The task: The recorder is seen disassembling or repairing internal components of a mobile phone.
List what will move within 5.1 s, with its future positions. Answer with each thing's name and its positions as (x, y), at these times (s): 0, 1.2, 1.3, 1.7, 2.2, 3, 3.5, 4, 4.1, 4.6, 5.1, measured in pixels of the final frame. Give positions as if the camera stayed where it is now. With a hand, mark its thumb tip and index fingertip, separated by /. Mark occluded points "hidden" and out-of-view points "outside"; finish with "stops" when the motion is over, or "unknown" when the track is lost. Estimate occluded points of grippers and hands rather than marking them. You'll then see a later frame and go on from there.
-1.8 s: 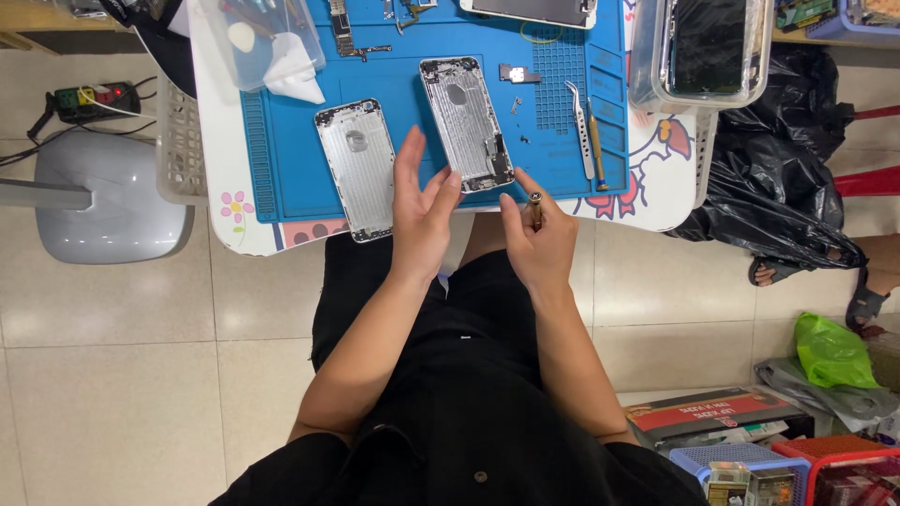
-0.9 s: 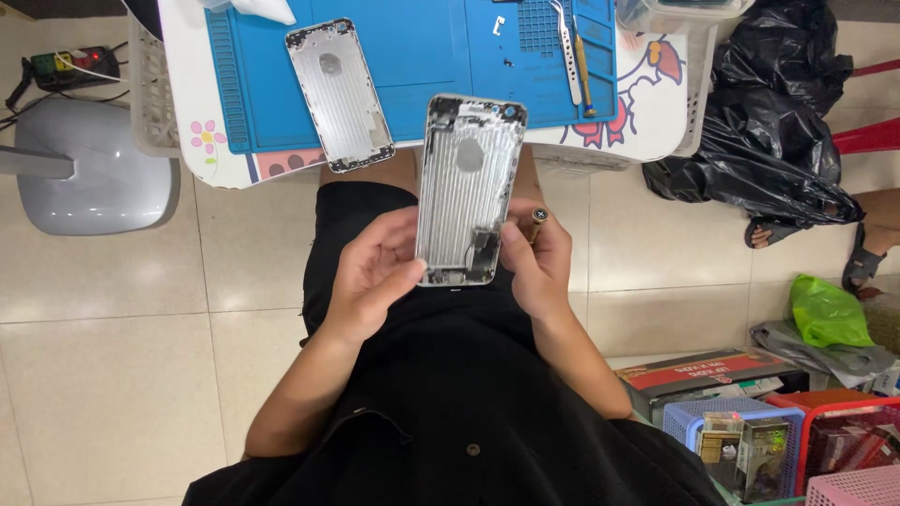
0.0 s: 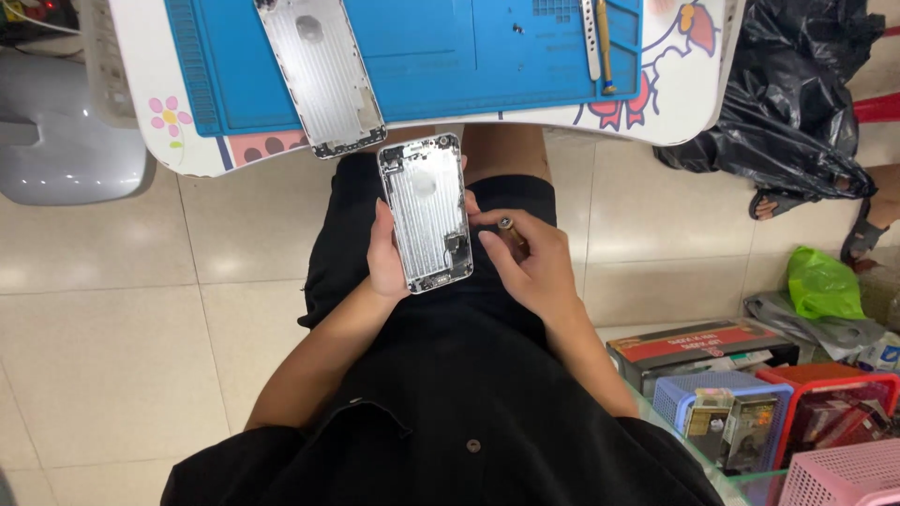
silver phone housing with ribbed interior and fitted parts: (426, 212) (433, 165) (431, 162) (429, 159) (449, 151) (434, 135) (419, 120) (438, 102) (437, 98) (432, 90) (435, 90)
gold precision screwdriver: (513, 236) outside outside (576, 22) (576, 22) (576, 22) (576, 22) (576, 22) (576, 22) hidden hidden
curved metal tweezers: (591, 34) (591, 34) (591, 34) (591, 34) (586, 103) (579, 217) (530, 250) (532, 257) (534, 258) (545, 259) (537, 262)
black charging port flex cable: (456, 261) (447, 220) (445, 218) (444, 217) (455, 213) (461, 212) (451, 200) (467, 190) (466, 183) (467, 171) (470, 172)
left hand: (373, 194)/(450, 160) (390, 154)/(470, 164) (389, 153)/(467, 157) (392, 148)/(468, 160) (414, 144)/(483, 170) (374, 130)/(486, 143) (351, 116)/(459, 113) (380, 98)/(477, 106) (378, 93)/(475, 102) (378, 87)/(469, 89) (379, 89)/(475, 102)
right hand: (484, 235)/(478, 222) (558, 61)/outside (558, 59)/outside (580, 5)/outside outside (566, 211)/(584, 188) (525, 230)/(518, 215) (528, 222)/(525, 208) (530, 218)/(524, 204) (534, 217)/(531, 206) (526, 217)/(522, 205)

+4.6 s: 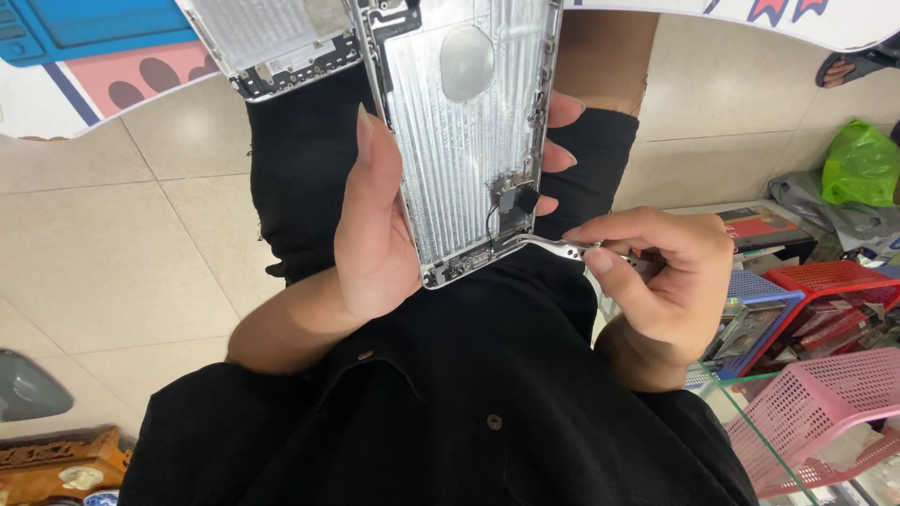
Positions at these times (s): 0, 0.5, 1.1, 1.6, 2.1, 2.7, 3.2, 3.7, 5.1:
silver phone housing with ribbed interior and fitted parts: (465, 126) (474, 132) (468, 125) (461, 117) (468, 117) (519, 88) (524, 98) (524, 96) (524, 107)
curved metal tweezers: (579, 252) (567, 255) (561, 258) (563, 253) (567, 252) (585, 242) (594, 241) (595, 239) (599, 261)
black charging port flex cable: (510, 225) (515, 229) (512, 232) (511, 222) (516, 218) (543, 196) (549, 199) (549, 199) (548, 214)
left hand: (361, 110)/(519, 69) (362, 118)/(527, 94) (341, 102)/(523, 90) (329, 92)/(513, 69) (352, 95)/(526, 78) (487, 237)/(454, 52) (494, 236)/(455, 64) (492, 233)/(453, 61) (491, 248)/(456, 89)
right hand: (591, 257)/(587, 236) (581, 258)/(576, 238) (577, 256)/(570, 242) (582, 250)/(576, 235) (585, 247)/(576, 244) (606, 238)/(600, 235) (614, 239)/(609, 233) (612, 236)/(610, 229) (620, 259)/(633, 241)

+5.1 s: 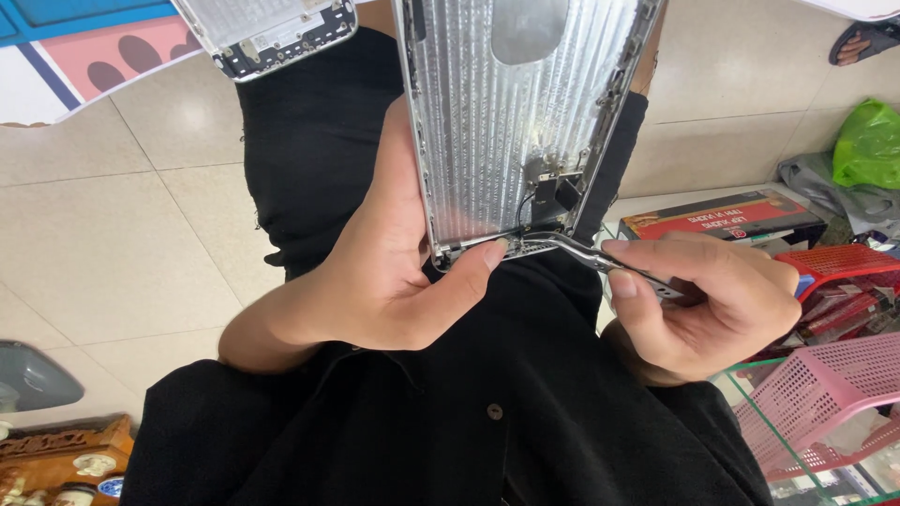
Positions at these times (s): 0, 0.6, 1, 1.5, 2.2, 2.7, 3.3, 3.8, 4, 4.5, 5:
silver phone housing with ribbed interior and fitted parts: (517, 98) (531, 105) (482, 94) (490, 105) (523, 136) (531, 141) (528, 129) (505, 119) (468, 103) (484, 102) (487, 119)
curved metal tweezers: (602, 261) (597, 267) (577, 260) (565, 260) (643, 325) (630, 331) (539, 295) (518, 249) (459, 253) (446, 233) (813, 69)
black charging port flex cable: (546, 214) (552, 226) (527, 220) (529, 229) (517, 268) (515, 269) (519, 259) hidden hidden hidden (510, 218)
small antenna module with wire: hidden hidden hidden hidden (480, 235) (471, 269) (478, 265) (467, 239) (447, 220) hidden hidden
left hand: (486, 251)/(443, 81) (491, 255)/(459, 79) (476, 263)/(452, 96) (478, 257)/(462, 81) (386, 175)/(559, 156) (419, 208)/(518, 108) (389, 164)/(550, 152) (359, 191)/(514, 149) (355, 166)/(477, 146) (379, 154)/(524, 141) (383, 144)/(526, 117)
right hand: (624, 258)/(639, 238) (607, 263)/(619, 243) (583, 260)/(581, 248) (591, 261)/(580, 252) (663, 333)/(660, 300) (660, 342)/(664, 302) (558, 329)/(581, 271) (477, 260)/(536, 230) (454, 233)/(481, 210) (498, 214)/(493, 191) (816, 67)/(829, 63)

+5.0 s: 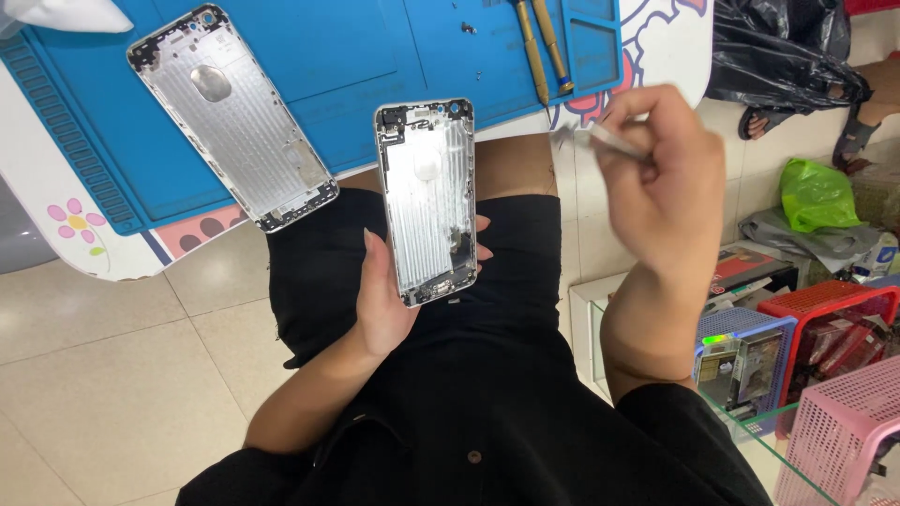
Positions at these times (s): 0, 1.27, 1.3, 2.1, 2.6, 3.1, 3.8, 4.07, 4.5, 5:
silver phone housing with ribbed interior and fitted parts: (427, 201) (447, 170) (456, 173) (480, 231) (490, 230) (488, 227) (489, 237) (479, 233) (464, 217) (465, 218)
curved metal tweezers: (612, 141) (540, 214) (534, 223) (451, 298) (459, 296) (454, 298) (462, 307) (455, 300) (439, 286) (441, 283)
black charging port flex cable: (457, 264) (466, 237) (469, 243) (443, 314) (451, 317) (451, 320) (456, 326) (448, 319) (434, 306) (434, 303)
left hand: (359, 227)/(457, 196) (368, 195)/(462, 175) (373, 195)/(464, 176) (414, 247)/(483, 237) (428, 248)/(492, 260) (424, 246)/(490, 245) (431, 262)/(497, 246) (420, 257)/(487, 241) (396, 241)/(468, 222) (402, 244)/(470, 227)
right hand: (615, 139)/(617, 136) (540, 221)/(545, 200) (533, 231)/(542, 208) (467, 307)/(462, 281) (476, 297)/(465, 277) (471, 299)/(456, 282) (481, 304)/(468, 293) (474, 303)/(461, 288) (457, 288)/(445, 275) (457, 289)/(443, 270)

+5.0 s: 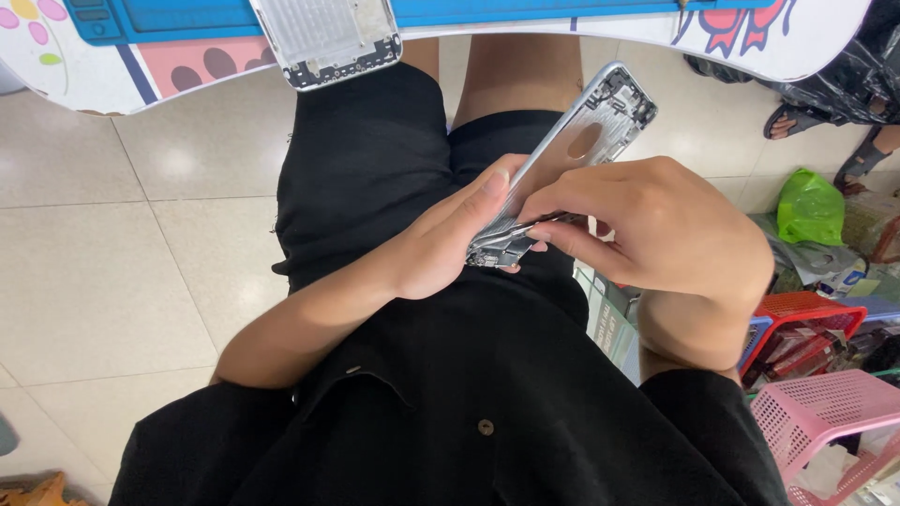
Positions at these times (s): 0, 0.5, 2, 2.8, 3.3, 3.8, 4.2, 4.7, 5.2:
silver phone housing with ribbed interior and fitted parts: (567, 159) (567, 144) (561, 148) (565, 165) (562, 166) (567, 185) (545, 187) (489, 123) outside
curved metal tweezers: (522, 229) (496, 231) (496, 238) (502, 241) (499, 240) (498, 243) (518, 246) (605, 184) (602, 109)
black charging port flex cable: (506, 252) (499, 250) (499, 255) (504, 260) (500, 260) (494, 264) (490, 260) (521, 197) (532, 137)
left hand: (493, 173)/(557, 173) (488, 165)/(554, 159) (473, 162)/(541, 153) (492, 171)/(562, 167) (490, 171)/(548, 163) (505, 186)/(556, 192) (478, 172)/(541, 177) (452, 178)/(503, 114) (218, 44)/outside
right hand: (539, 241)/(529, 215) (514, 242)/(524, 226) (519, 249)/(517, 235) (521, 254)/(521, 235) (516, 248)/(513, 231) (515, 253)/(512, 233) (533, 253)/(529, 236) (604, 191)/(599, 174) (627, 108)/(607, 95)

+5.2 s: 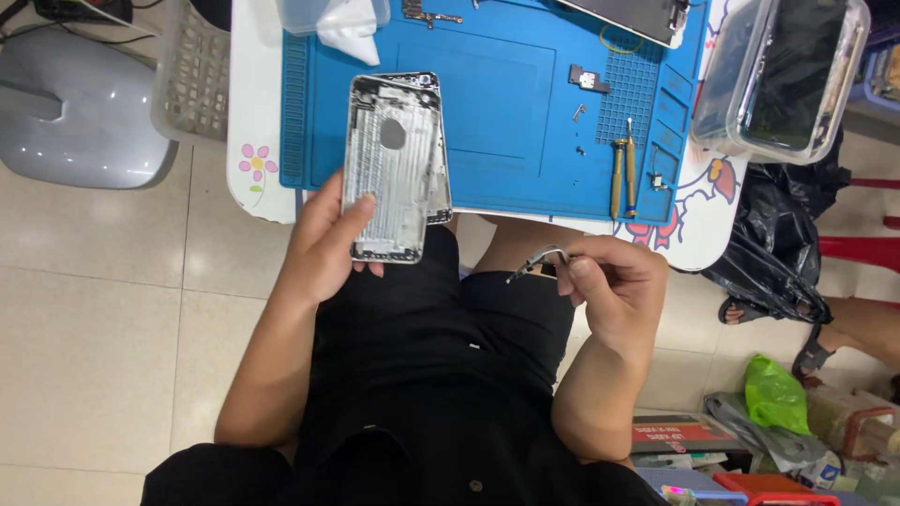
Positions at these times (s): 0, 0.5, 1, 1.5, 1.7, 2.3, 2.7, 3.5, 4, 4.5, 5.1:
silver phone housing with ribbed interior and fitted parts: (388, 169) (313, 160) (342, 162) stops
bare silver phone housing: (436, 152) (436, 152) (436, 152) (436, 152) (436, 152) (436, 152) (436, 152) (436, 152) (438, 266) (469, 294) (472, 292)
curved metal tweezers: (565, 259) (536, 231) (526, 158) (686, 197) (716, 215) stops
black charging port flex cable: (527, 268) (515, 229) (507, 171) (526, 168) (526, 168) (526, 168) (526, 168) (526, 168) (526, 168) (526, 168) (517, 164)
left hand: (370, 201)/(388, 177) (302, 188)/(282, 162) (308, 209)/(250, 157) (423, 231)/(423, 205) (475, 225)/(482, 210) (492, 248)/(505, 234) (507, 296)/(519, 275) (445, 271)/(454, 287) (390, 274)/(488, 265) (422, 288)/(503, 266) (427, 285)/(506, 259)
right hand: (578, 260)/(569, 252) (548, 227)/(539, 224) (525, 155)/(531, 154) (677, 211)/(689, 196) (710, 217)/(719, 196) (601, 231)/(609, 217) (514, 239)/(515, 227) (469, 253)/(475, 225) (476, 339)/(482, 336) (541, 210)/(548, 195) (501, 164)/(513, 149)

